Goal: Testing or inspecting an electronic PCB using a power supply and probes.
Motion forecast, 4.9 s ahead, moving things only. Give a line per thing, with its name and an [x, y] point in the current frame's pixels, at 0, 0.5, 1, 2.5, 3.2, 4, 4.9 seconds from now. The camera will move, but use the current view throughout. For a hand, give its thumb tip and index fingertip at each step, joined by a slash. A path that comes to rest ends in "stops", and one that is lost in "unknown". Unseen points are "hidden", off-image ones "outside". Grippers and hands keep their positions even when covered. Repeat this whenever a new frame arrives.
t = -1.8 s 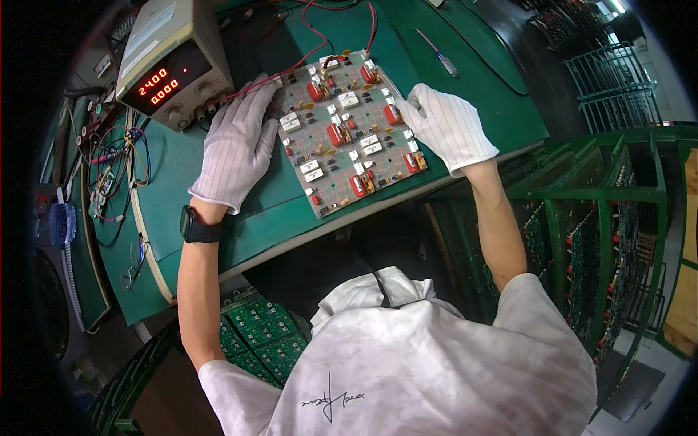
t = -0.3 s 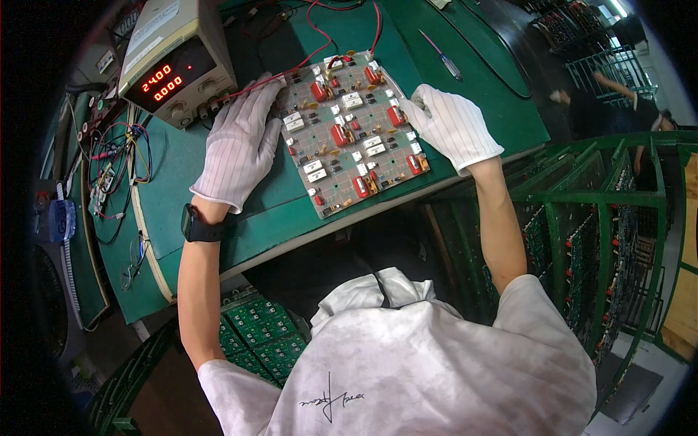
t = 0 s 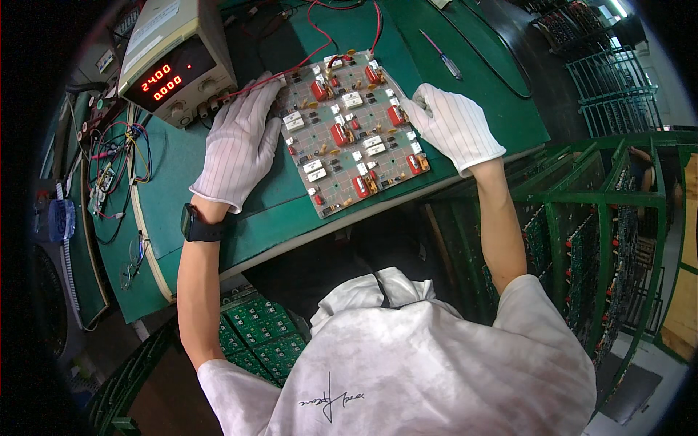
red and black power lead with plug: [377, 34] [377, 34] [377, 34] [377, 34] [380, 21] [317, 23] [315, 34]
right hand: [406, 106]/[424, 106] [406, 105]/[424, 106] [406, 101]/[424, 103] [420, 53]/[430, 46] [377, 40]/[378, 42] [318, 53]/[336, 43] [332, 55]/[333, 46]

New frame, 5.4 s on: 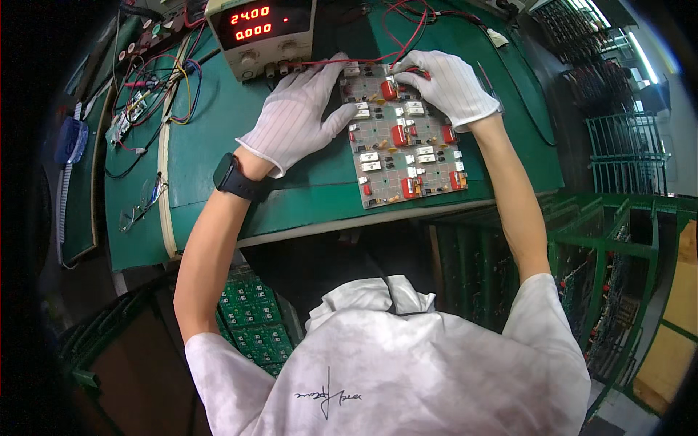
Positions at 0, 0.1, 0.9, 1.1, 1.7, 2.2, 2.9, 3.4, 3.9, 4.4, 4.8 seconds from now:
metal tweezers: hidden hidden [475, 98] [475, 98] [471, 98] [469, 98] [415, 110] [411, 111] stops
small LED test plug with short wires: [412, 70] [414, 70] [365, 59] [357, 65] [356, 73] stops
right hand: [399, 75]/[406, 69] [402, 75]/[409, 68] [356, 74]/[357, 63] [347, 77]/[351, 65] [480, 92]/[496, 97] [472, 109]/[475, 126] [417, 126]/[431, 133] [411, 128]/[424, 134] [411, 131]/[425, 134] [407, 132]/[426, 137] [407, 133]/[425, 131]

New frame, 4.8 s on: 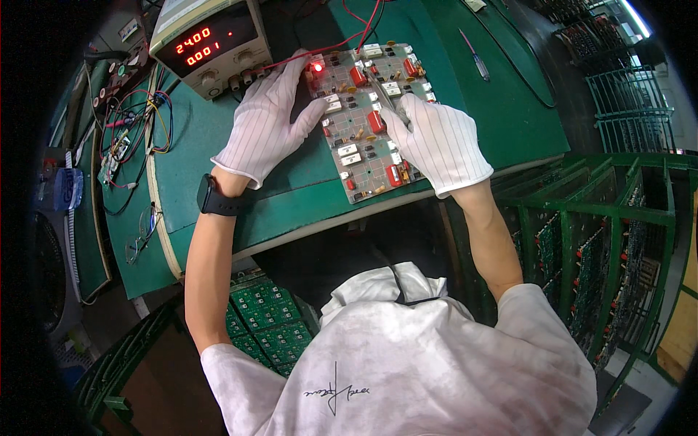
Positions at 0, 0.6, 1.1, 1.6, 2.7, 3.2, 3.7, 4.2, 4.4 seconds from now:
metal tweezers: [382, 94] [460, 79] [459, 69] stops
red and black power lead with plug: [369, 25] [369, 25] [368, 18] [368, 23] [397, 59] [392, 61] [389, 56] [385, 50] [385, 50]
small LED test plug with short wires: [314, 68] [314, 68] [314, 68] [314, 68] [314, 68] [314, 68] [314, 68] [311, 31] [340, 102]
right hand: [387, 117]/[406, 111] [458, 70]/[472, 80] [361, 56]/[358, 45] [363, 49]/[360, 46] [385, 89]/[384, 78] [378, 91]/[380, 82] [326, 64]/[336, 40] [314, 28]/[317, 15] [336, 98]/[345, 81]

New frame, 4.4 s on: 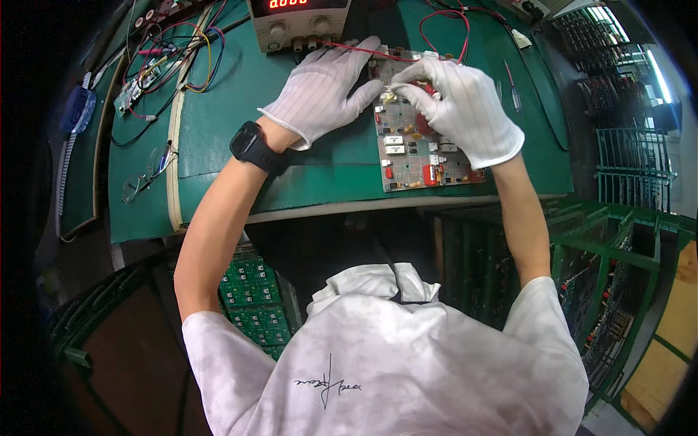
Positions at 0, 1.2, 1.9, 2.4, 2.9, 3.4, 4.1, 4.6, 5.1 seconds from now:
metal tweezers: [499, 96] [499, 96] [499, 96] [499, 96] [497, 103] [508, 98] [443, 141] [437, 144] [499, 137]
right hand: [397, 88]/[407, 76] [392, 102]/[401, 84] [391, 103]/[400, 87] [383, 107]/[393, 90] [499, 110]/[513, 128] [502, 108]/[511, 121] [447, 167]/[459, 170] [440, 171]/[453, 175] [504, 139]/[514, 148]

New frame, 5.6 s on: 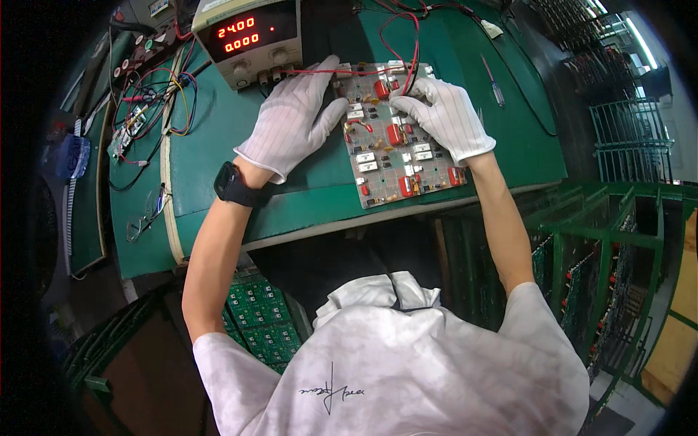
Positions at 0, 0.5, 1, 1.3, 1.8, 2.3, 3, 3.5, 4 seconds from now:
red and black power lead with plug: [412, 72] [422, 77] [429, 115] [435, 115] [429, 118] [427, 128] stops
small LED test plug with short wires: [360, 123] [360, 123] [360, 123] [360, 123] [360, 123] [357, 110] [389, 159] [382, 165] [371, 177]
right hand: [394, 101]/[406, 97] [401, 103]/[413, 105] [408, 148]/[425, 142] [409, 149]/[426, 143] [407, 154]/[422, 145] [350, 119]/[351, 101] [371, 172]/[372, 155] [369, 171]/[371, 160] [484, 135]/[498, 141]

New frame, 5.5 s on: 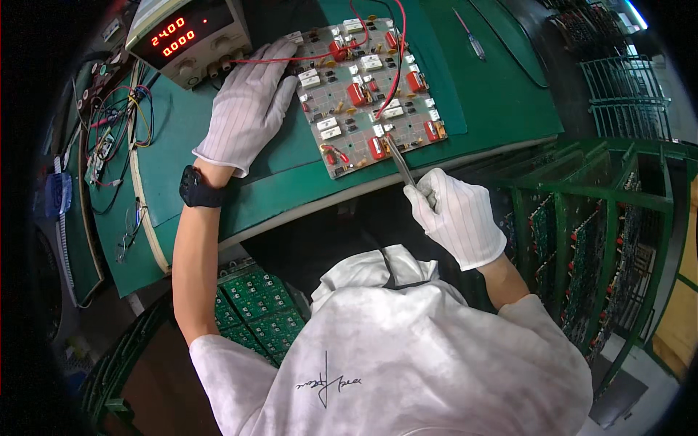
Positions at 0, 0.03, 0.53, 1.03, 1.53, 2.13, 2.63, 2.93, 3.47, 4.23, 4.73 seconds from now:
metal tweezers: [402, 167] [403, 167] [401, 165] [399, 160] [396, 157] [477, 94] [457, 83] stops
small LED test plug with short wires: [337, 153] [337, 153] [337, 153] [337, 153] [337, 153] [337, 153] [337, 153] [330, 152] [432, 117] [413, 122] [408, 127]
right hand: [410, 191]/[430, 193] [409, 192]/[430, 194] [408, 191]/[428, 191] [410, 185]/[427, 188] [406, 181]/[427, 187] [478, 104]/[490, 115] [348, 153]/[341, 122] [329, 146]/[322, 137] [424, 119]/[419, 106] [404, 126]/[398, 112] [394, 134]/[392, 113]

